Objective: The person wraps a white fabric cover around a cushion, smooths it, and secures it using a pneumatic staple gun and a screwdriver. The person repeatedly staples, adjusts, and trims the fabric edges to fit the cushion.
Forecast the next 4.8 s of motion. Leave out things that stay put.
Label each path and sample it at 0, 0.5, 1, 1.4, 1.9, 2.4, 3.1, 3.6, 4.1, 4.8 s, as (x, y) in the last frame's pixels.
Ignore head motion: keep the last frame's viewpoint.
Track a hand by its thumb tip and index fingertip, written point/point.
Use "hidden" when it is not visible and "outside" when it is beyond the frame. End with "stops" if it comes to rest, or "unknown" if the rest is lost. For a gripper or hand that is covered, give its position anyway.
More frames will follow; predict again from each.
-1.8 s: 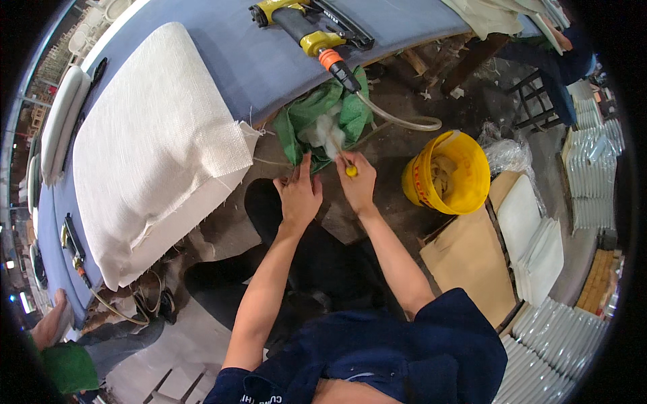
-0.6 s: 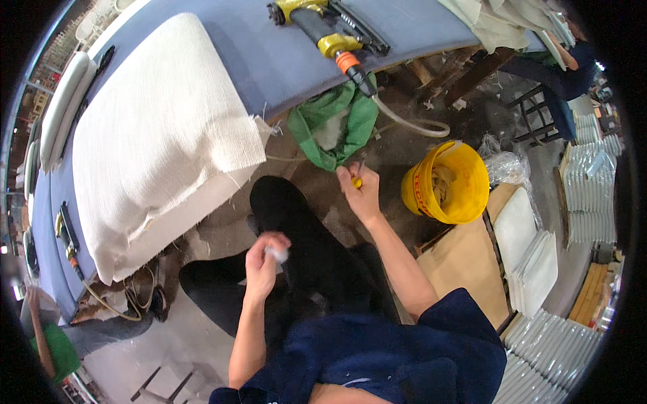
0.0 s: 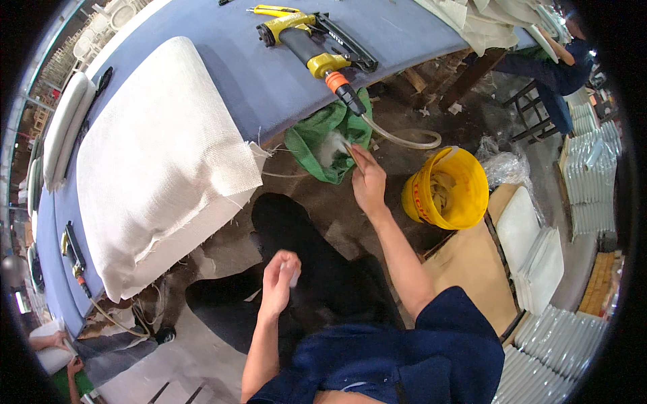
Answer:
long screwdriver with yellow and blue handle: (354, 157) (374, 214) (351, 167) (363, 181) (334, 210) (280, 260) (269, 253) (381, 213) (377, 197) (258, 162)
wad of white stuffing: (292, 273) (338, 181) (294, 199) (271, 258) (252, 273) (234, 262) (238, 252) (163, 293) hidden hidden
small tuft of white stuffing: hidden hidden (329, 148) (305, 178) (260, 236) hidden hidden (340, 185) (301, 174) (276, 151)
left hand: (290, 259)/(297, 264) (335, 173)/(340, 175) (290, 192)/(294, 179) (249, 251)/(268, 240) (219, 270)/(249, 241) (228, 263)/(238, 264) (221, 257)/(215, 251) (155, 288)/(156, 277) (223, 155)/(227, 136) (228, 137)/(213, 149)
right hand: (362, 169)/(351, 149) (357, 211)/(352, 186) (338, 156)/(340, 150) (360, 178)/(355, 167) (271, 238)/(268, 227) (243, 268)/(238, 251) (237, 268)/(234, 249) (346, 193)/(346, 194) (315, 179)/(317, 163) (244, 193)/(248, 147)

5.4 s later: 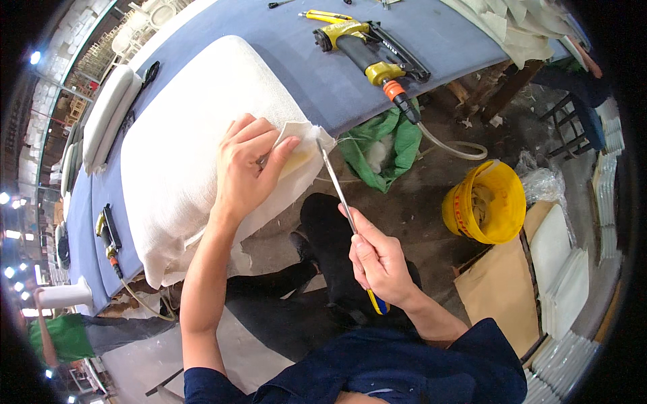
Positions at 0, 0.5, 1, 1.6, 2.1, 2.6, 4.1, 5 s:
long screwdriver with yellow and blue handle: (352, 224) (340, 237) (324, 234) (313, 247) (311, 241) (322, 241) (312, 245) (354, 275)
left hand: (291, 140)/(275, 151) (302, 156)/(277, 161) (296, 156)/(291, 157) (276, 116)/(295, 110) (279, 128)/(296, 124) (308, 122)/(304, 131) (283, 144)/(291, 129) (333, 255)/(313, 216)
right hand: (356, 239)/(343, 207) (337, 216)/(306, 203) (321, 176)/(291, 170) (312, 199)/(294, 205) (310, 217)/(298, 226) (314, 216)/(303, 226) (299, 232)/(290, 237) (340, 248)/(336, 234)

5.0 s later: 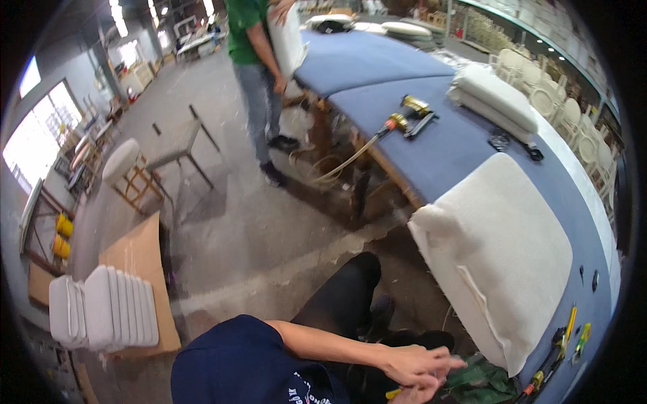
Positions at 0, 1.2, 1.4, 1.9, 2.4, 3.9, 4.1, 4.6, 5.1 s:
long screwdriver with yellow and blue handle: (402, 390) (429, 359) outside (457, 397) (435, 374) (461, 283) (455, 275) (421, 291) (413, 348)
cushion with white fabric cover: (497, 258) (497, 258) (497, 258) (497, 258) (497, 258) (505, 272) (506, 271) (498, 272) (494, 283)
wad of white stuffing: hidden (406, 345) (376, 274) (379, 325) (408, 367) (443, 269) (442, 270) hidden hidden
left hand: (440, 383)/(466, 362) (408, 327)/(404, 331) (381, 270)/(383, 276) (380, 322)/(382, 321) (415, 355)/(420, 351) (449, 244)/(444, 249) (446, 249)/(448, 247) (437, 258)/(441, 251) (447, 250)/(450, 249)
right hand: (431, 379)/(436, 371) (409, 354)/(407, 357) (435, 393)/(436, 392) (457, 389)/(466, 393) (421, 368)/(430, 361) (445, 280)/(453, 278) (447, 270)/(455, 268) (406, 302)/(435, 279) (402, 358)/(424, 336)

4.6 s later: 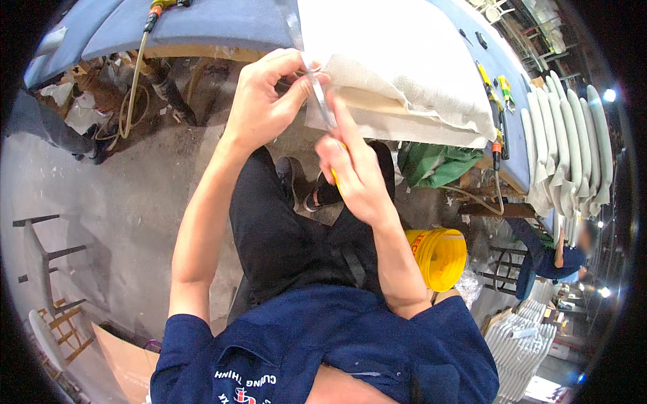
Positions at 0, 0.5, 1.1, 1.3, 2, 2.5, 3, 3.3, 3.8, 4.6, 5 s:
long screwdriver with yellow and blue handle: (330, 126) (371, 185) (392, 171) (401, 166) (390, 185) (392, 188) (374, 194) (363, 189) (369, 179) (526, 145) (526, 145)
cushion with white fabric cover: (389, 61) (394, 73) (389, 72) (389, 68) (387, 49) (384, 54) (388, 56) (387, 57) (407, 65) (417, 48) (430, 52)
left hand: (320, 80)/(318, 70) (328, 63)/(327, 62) (327, 109)/(330, 104) (328, 109)/(331, 104) (330, 121)/(336, 118) (327, 124)/(331, 107) (333, 110)/(309, 65) (335, 109)/(303, 72) (333, 102)/(309, 51) (436, 119)/(473, 106) (434, 108)/(469, 92)
right hand: (325, 151)/(333, 104) (371, 203)/(370, 166) (398, 176)/(378, 136) (396, 170)/(382, 131) (383, 180)/(374, 139) (382, 185)/(371, 147) (364, 189)/(356, 154) (354, 183)/(347, 149) (370, 194)/(367, 169) (518, 152)/(524, 137) (458, 126)/(465, 121)

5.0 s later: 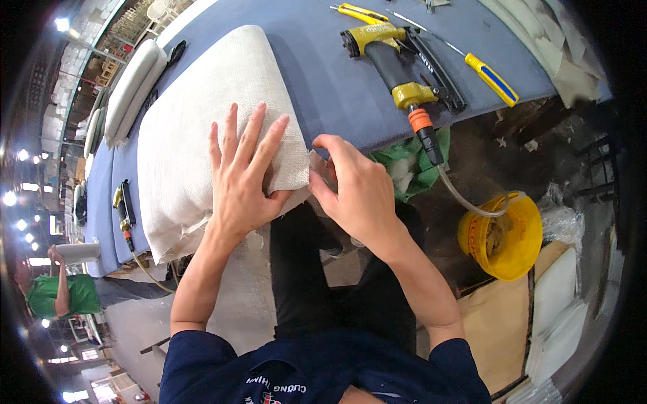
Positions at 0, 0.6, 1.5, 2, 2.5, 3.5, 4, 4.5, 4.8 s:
cushion with white fabric cover: (214, 141) (243, 120) (262, 132) (263, 133) (279, 120) (255, 141) (225, 155) (214, 163) (222, 145)
left hand: (279, 176)/(283, 118) (296, 169)/(255, 123) (311, 194)/(274, 142) (310, 212)/(314, 162) (305, 213)/(331, 186) (303, 200)/(308, 149) (348, 204)/(338, 147) (342, 180)/(344, 151) (344, 184)/(350, 148)
right hand: (311, 173)/(321, 152) (298, 200)/(318, 212) (312, 243)/(324, 237) (292, 240)/(307, 227) (340, 230)/(358, 235) (304, 238)/(316, 236) (291, 218)/(300, 206) (337, 247)/(339, 245) (373, 90)/(383, 54)

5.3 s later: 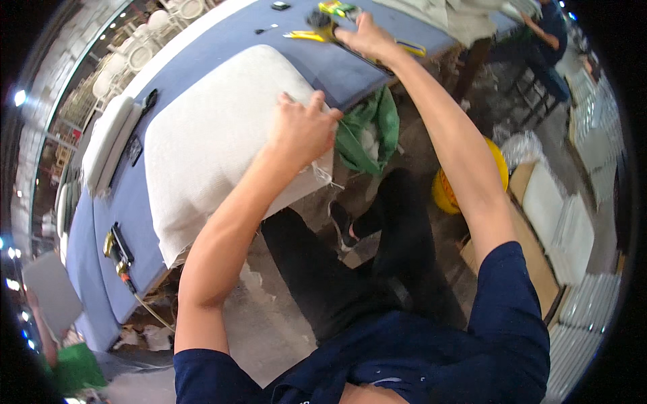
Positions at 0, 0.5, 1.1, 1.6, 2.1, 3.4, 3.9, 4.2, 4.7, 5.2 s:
yellow pneumatic staple gun: (349, 35) (369, 179) (365, 174) (364, 47) (356, 52) (356, 52) (356, 52) (347, 53) (378, 164) (370, 170)
cushion with white fabric cover: (231, 146) (252, 131) (251, 126) (239, 137) (236, 141) (263, 104) (250, 117) (238, 132) (233, 138) (233, 137)
left hand: (326, 137)/(334, 114) (317, 135)/(330, 111) (319, 133)/(335, 110) (314, 152)/(314, 105) (308, 162)/(327, 113) (316, 136)/(330, 113) (324, 134)/(333, 108) (330, 130)/(334, 103) (326, 136)/(333, 105) (319, 137)/(333, 105)
right hand: (340, 39)/(361, 20) (346, 187)/(349, 173) (339, 181)/(342, 169) (348, 60)/(355, 47) (334, 140)/(324, 157) (318, 141)/(311, 158) (353, 92)/(358, 82) (334, 62)/(336, 44) (355, 178)/(357, 162) (345, 188)/(348, 170)

